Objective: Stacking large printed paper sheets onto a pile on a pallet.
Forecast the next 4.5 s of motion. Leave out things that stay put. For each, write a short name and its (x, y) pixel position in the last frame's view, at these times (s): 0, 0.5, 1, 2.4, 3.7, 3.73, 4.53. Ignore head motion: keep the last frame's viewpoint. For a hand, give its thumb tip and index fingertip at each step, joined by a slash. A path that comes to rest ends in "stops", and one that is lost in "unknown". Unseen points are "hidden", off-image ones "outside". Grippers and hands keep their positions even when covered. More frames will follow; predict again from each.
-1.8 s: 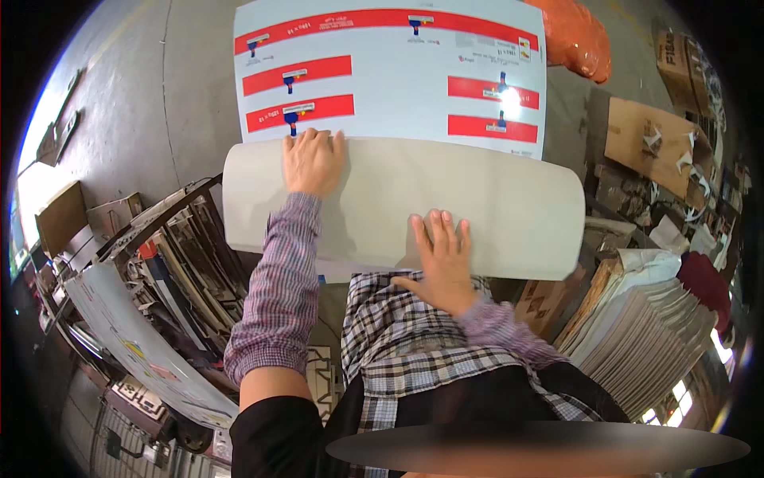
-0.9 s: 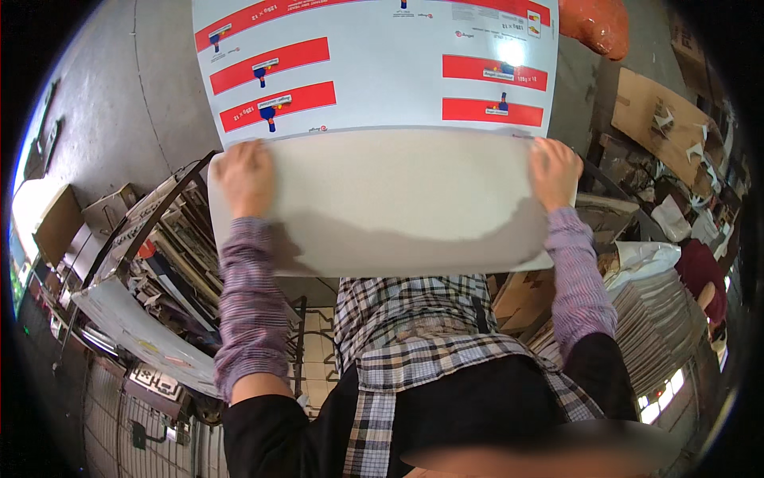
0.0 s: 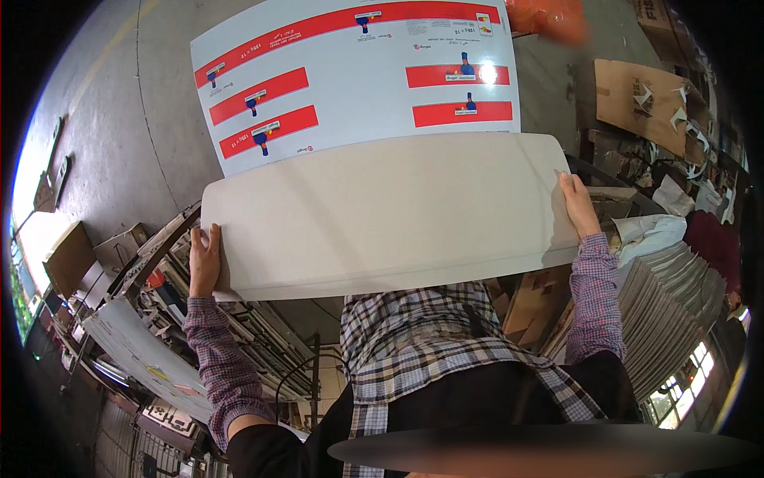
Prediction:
bundle of large printed sheets: (388, 215) (358, 83) (407, 104) (729, 274) (722, 247) (722, 247) hidden
bundle of large printed sheets: (362, 96) (362, 96) (362, 96) (362, 96) (362, 96) (362, 96) (393, 70)
left hand: (216, 225)/(209, 233) (203, 138)/(192, 144) (188, 157)/(197, 158) unknown
right hand: (561, 175)/(563, 186) (525, 84)/(524, 99) (522, 101)/(539, 112) (684, 367)/(677, 366) (659, 352)/(657, 352) (657, 355)/(657, 357) (516, 87)/(522, 88)

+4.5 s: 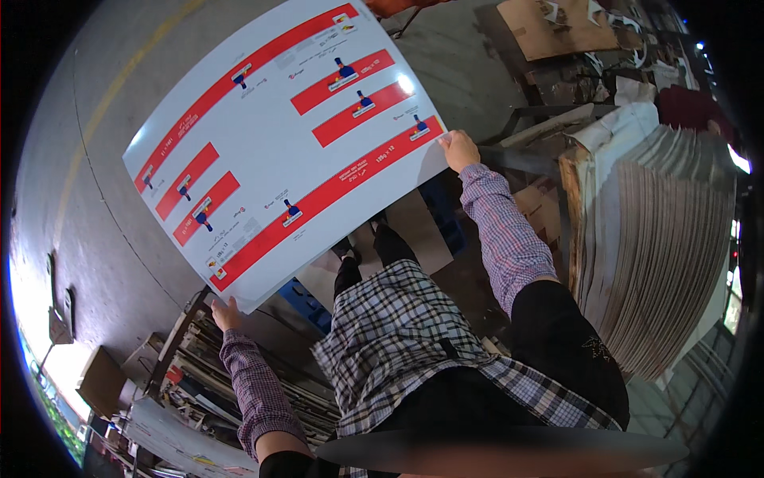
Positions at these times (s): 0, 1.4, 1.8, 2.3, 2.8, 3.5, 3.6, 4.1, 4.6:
bundle of large printed sheets: (277, 155) (194, 220) (140, 250) (155, 239) (173, 271) (213, 238) (210, 240) (159, 277) (166, 271)
left hand: (227, 297)/(213, 297) (270, 291)/(263, 279) (199, 241)/(171, 212) (184, 238)/(151, 235) (163, 283)/(182, 274) (212, 313)/(222, 307) (202, 305)/(212, 299) (214, 338)/(214, 328) (130, 184)/(133, 196)
right hand: (442, 135)/(450, 133) (411, 199)/(369, 185) (384, 146)/(352, 119) (379, 137)/(373, 107) (400, 174)/(364, 134) (246, 94)/(242, 75) (241, 104)/(242, 82) (244, 107)/(259, 84) (299, 180)/(262, 152)

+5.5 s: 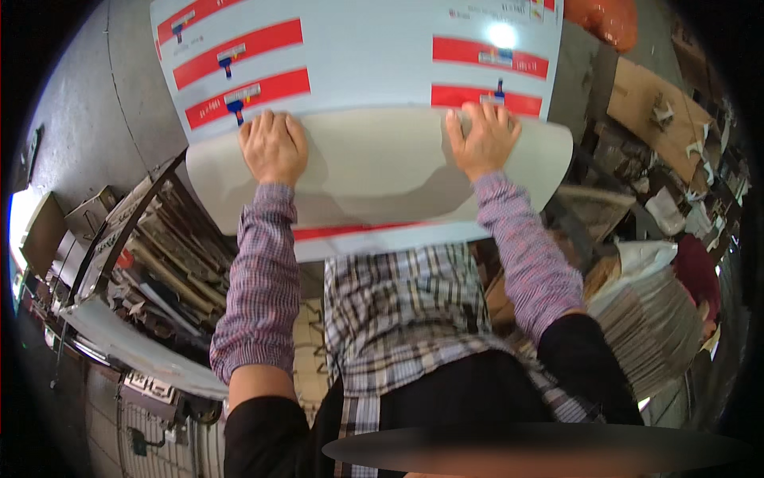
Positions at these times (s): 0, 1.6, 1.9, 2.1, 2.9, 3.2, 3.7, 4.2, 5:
bundle of large printed sheets: (380, 165) (392, 75) (316, 28) (409, 28) (428, 340) (476, 427) (594, 463) (626, 376) (632, 376)
left hand: (293, 118)/(290, 120) (171, 118)/(162, 118) (188, 91)/(181, 96) (228, 73)/(221, 77) (187, 195)/(213, 189) outside/(611, 425) unknown
right hand: (454, 112)/(472, 104) (581, 86)/(585, 93) (566, 61)/(572, 77) (590, 80)/(587, 91) (502, 368)/(491, 360) (484, 433)/(476, 427) outside (565, 400)/(554, 398) (539, 423)/(544, 416)

